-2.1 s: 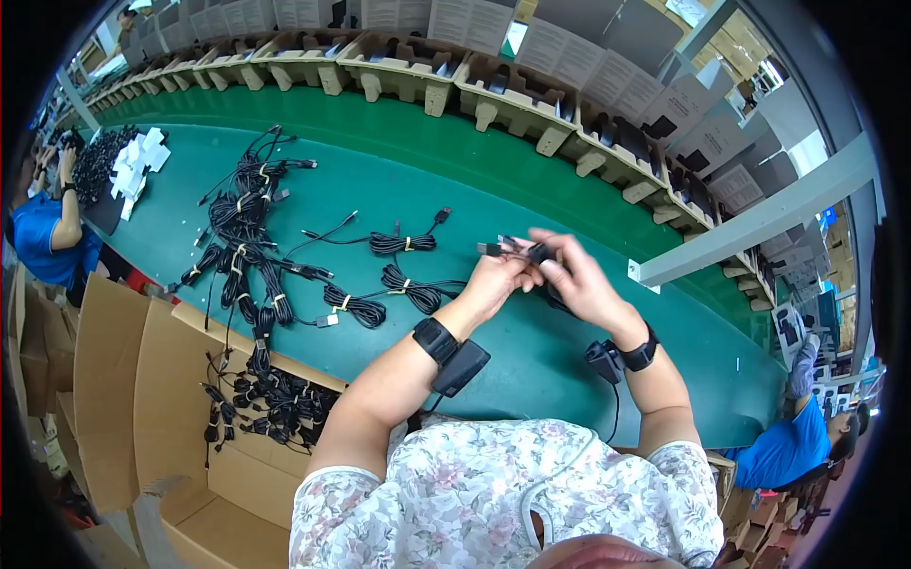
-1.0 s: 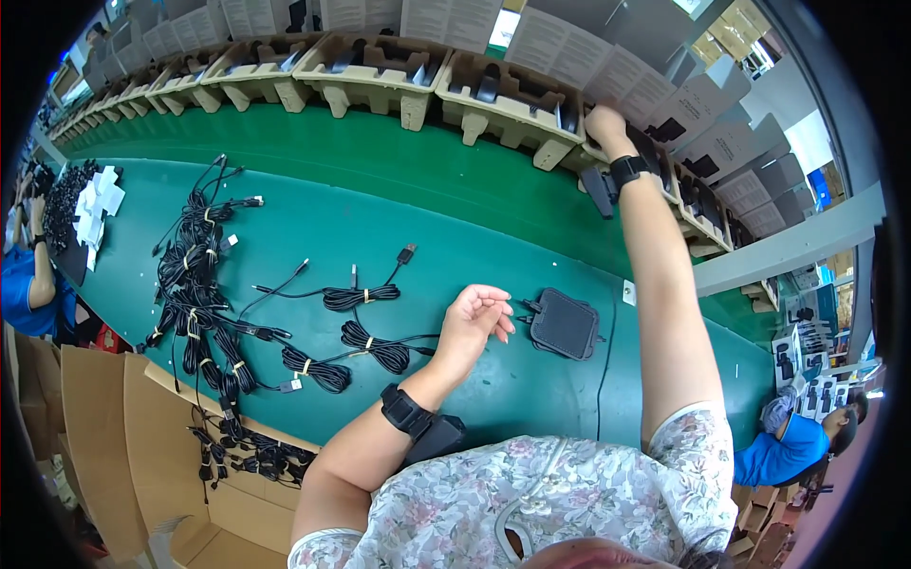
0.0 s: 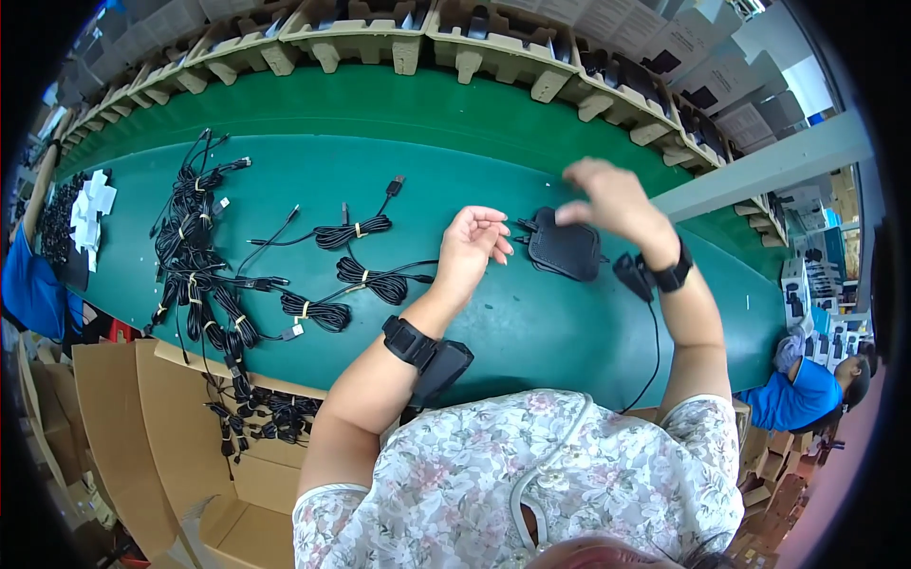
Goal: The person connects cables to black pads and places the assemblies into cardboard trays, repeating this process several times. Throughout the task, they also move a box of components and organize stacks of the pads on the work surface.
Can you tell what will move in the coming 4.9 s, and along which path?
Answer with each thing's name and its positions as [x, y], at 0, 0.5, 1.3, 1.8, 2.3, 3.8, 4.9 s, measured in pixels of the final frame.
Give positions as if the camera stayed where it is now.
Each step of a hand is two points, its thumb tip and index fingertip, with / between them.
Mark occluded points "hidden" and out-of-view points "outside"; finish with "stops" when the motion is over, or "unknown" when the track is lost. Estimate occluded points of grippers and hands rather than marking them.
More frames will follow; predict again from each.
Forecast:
coiled black USB cable: [352, 230] [352, 230] [352, 230] [352, 230] [352, 230] [535, 209] [521, 275]
black square pad: [565, 245] [528, 277] [563, 18] [535, 27] [642, 54] stops
left hand: [496, 229]/[501, 219] [503, 223]/[505, 213] [491, 220]/[493, 215] [494, 229]/[496, 222] [501, 223]/[506, 224] [479, 191]/[482, 185] [510, 230]/[512, 253]
right hand: [562, 213]/[569, 175] [530, 264]/[527, 220] [562, 35]/[568, 37] [539, 37]/[551, 29] [363, 225]/[343, 197] [529, 194]/[520, 179] [526, 244]/[501, 224]

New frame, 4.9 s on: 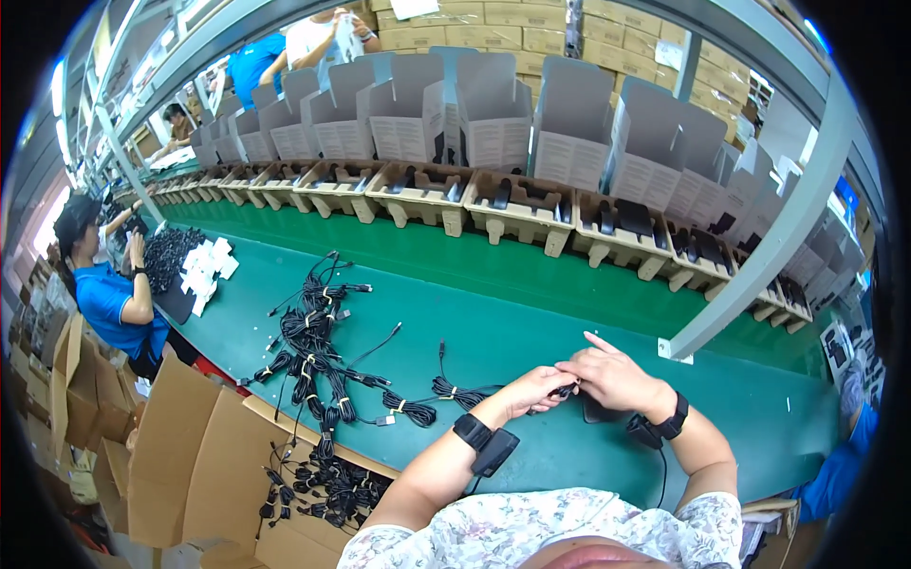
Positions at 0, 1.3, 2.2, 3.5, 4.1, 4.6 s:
black square pad: [604, 410] [604, 410] [604, 410] [592, 373] [577, 243] [563, 199]
left hand: [570, 369]/[571, 388] [549, 356]/[555, 358] [553, 359]/[558, 360] [543, 348]/[547, 349] [547, 348]/[550, 352] [548, 366]/[550, 371]
right hand: [581, 378]/[561, 362] [597, 193]/[598, 196] [604, 201]/[606, 200] [589, 389]/[597, 359] [592, 240]/[596, 244] [571, 201]/[585, 195]

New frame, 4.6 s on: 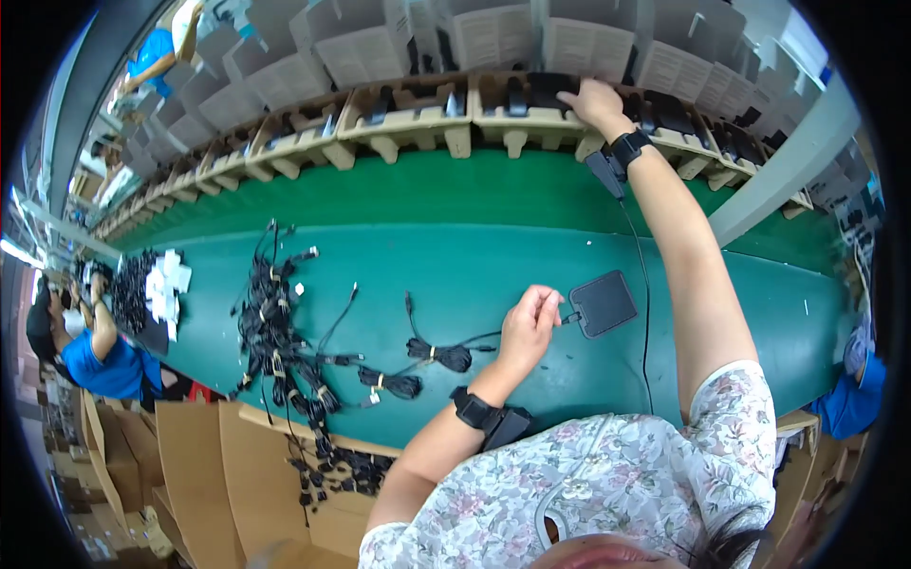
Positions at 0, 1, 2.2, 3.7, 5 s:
coiled black USB cable: [438, 353] [457, 280] [540, 255] [533, 75] hidden
black square pad: [552, 91] [576, 111] stops
left hand: [557, 296]/[559, 301] [587, 281]/[586, 262] [514, 246]/[521, 244] [512, 272]/[479, 235] [511, 278]/[484, 229]
right hand: [563, 93]/[579, 86] [487, 272]/[477, 261] [535, 241]/[540, 227] [541, 79]/[550, 61] [542, 71]/[554, 66]

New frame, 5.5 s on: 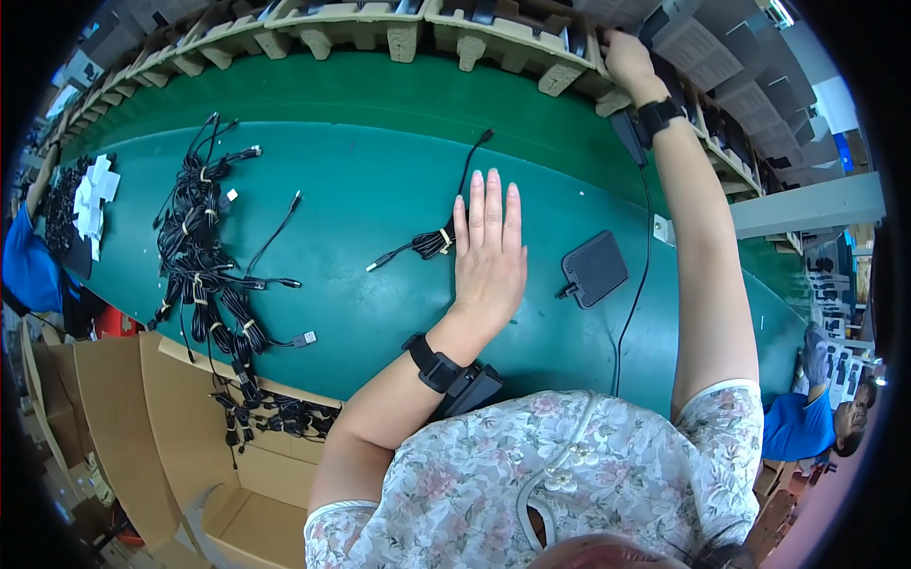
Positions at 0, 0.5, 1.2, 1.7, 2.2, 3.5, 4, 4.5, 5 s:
coiled black USB cable: [434, 242] [434, 242] [434, 242] [434, 242] [434, 242] [434, 242] [434, 242] [434, 242] [491, 231]
black square pad: [595, 269] [595, 269] [580, 252] [574, 236] [553, 218] [578, 182] [642, 28] [619, 32] [642, 49]
right hand: [606, 46]/[609, 40] [614, 174]/[611, 147] [586, 283]/[576, 226] [562, 244]/[575, 212] [551, 195]/[552, 182] [586, 255]/[548, 168] [641, 44]/[641, 54] [630, 39]/[651, 45] [487, 239]/[507, 222]

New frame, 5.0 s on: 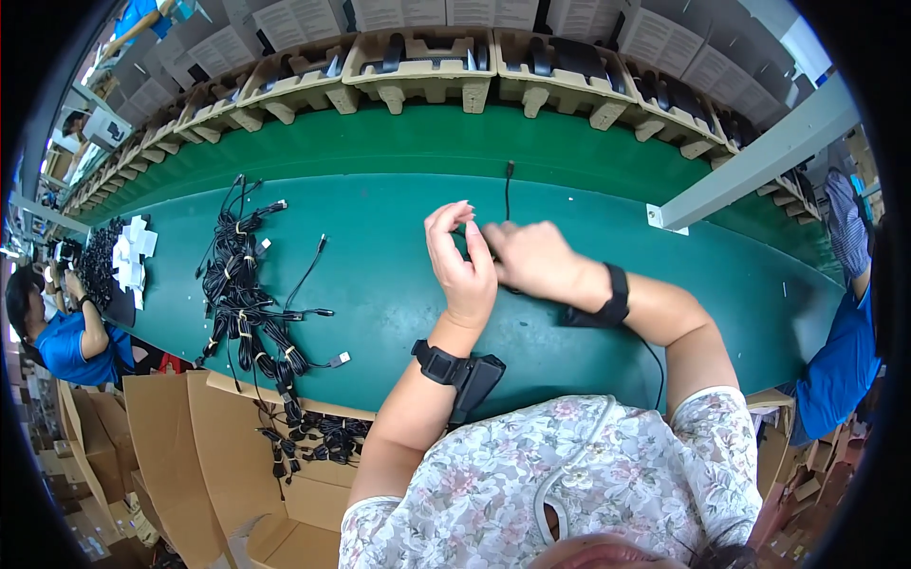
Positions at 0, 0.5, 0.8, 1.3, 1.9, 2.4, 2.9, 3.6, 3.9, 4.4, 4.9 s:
coiled black USB cable: [487, 246] [562, 233] [585, 185] [564, 218] [543, 99] hidden hidden hidden hidden hidden hidden
black square pad: hidden hidden hidden hidden hidden hidden hidden hidden hidden [748, 419] [720, 414]
left hand: [472, 226]/[474, 212] [488, 230]/[507, 190] [536, 244]/[545, 236] [537, 247]/[538, 246] [496, 223]/[492, 212] [495, 239]/[491, 226] [516, 243]/[515, 231] [483, 236]/[486, 226] [471, 227]/[473, 219] [443, 167]/[445, 163] [393, 155]/[397, 152]
right hand: [490, 256]/[505, 239] [562, 243]/[545, 215] [589, 190]/[567, 173] [568, 214]/[555, 213] [556, 113]/[559, 94] [519, 46]/[523, 45] [537, 40]/[548, 37] [527, 47]/[530, 41] [565, 82]/[563, 73] [759, 407]/[759, 406] [712, 429]/[728, 431]

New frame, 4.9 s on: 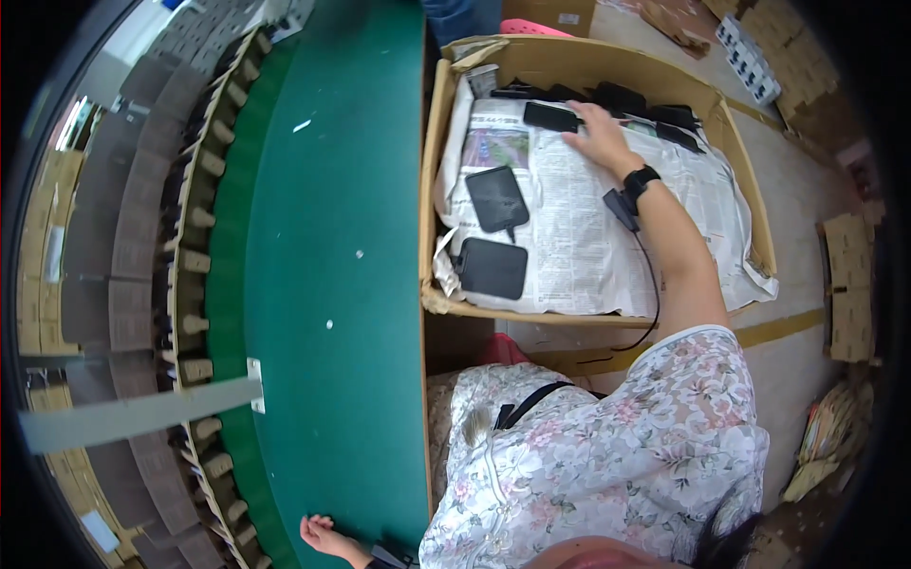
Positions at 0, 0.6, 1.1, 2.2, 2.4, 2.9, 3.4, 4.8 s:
newspaper sheet: [591, 213] [591, 213] [583, 228] [583, 198] [604, 198] [674, 223] outside [460, 508]
black square pad: [497, 198] [497, 198] [497, 198] [502, 198] [524, 217] [575, 318] hidden hidden
black square pad: [492, 267] [492, 267] [492, 267] [503, 290] [518, 330] [602, 377] hidden hidden
left hand: [307, 522]/[304, 516] [297, 508]/[296, 502] [296, 498]/[295, 490] [315, 482]/[316, 476] [317, 479]/[317, 472] [310, 443]/[313, 436] [425, 413]/[311, 408] [457, 483]/[417, 520]
right hand: [571, 133]/[575, 104] [563, 139]/[579, 113] [628, 163]/[635, 157] [638, 102]/[638, 98] [673, 77]/[673, 73] outside [534, 348]/[550, 322] [409, 496]/[391, 493]

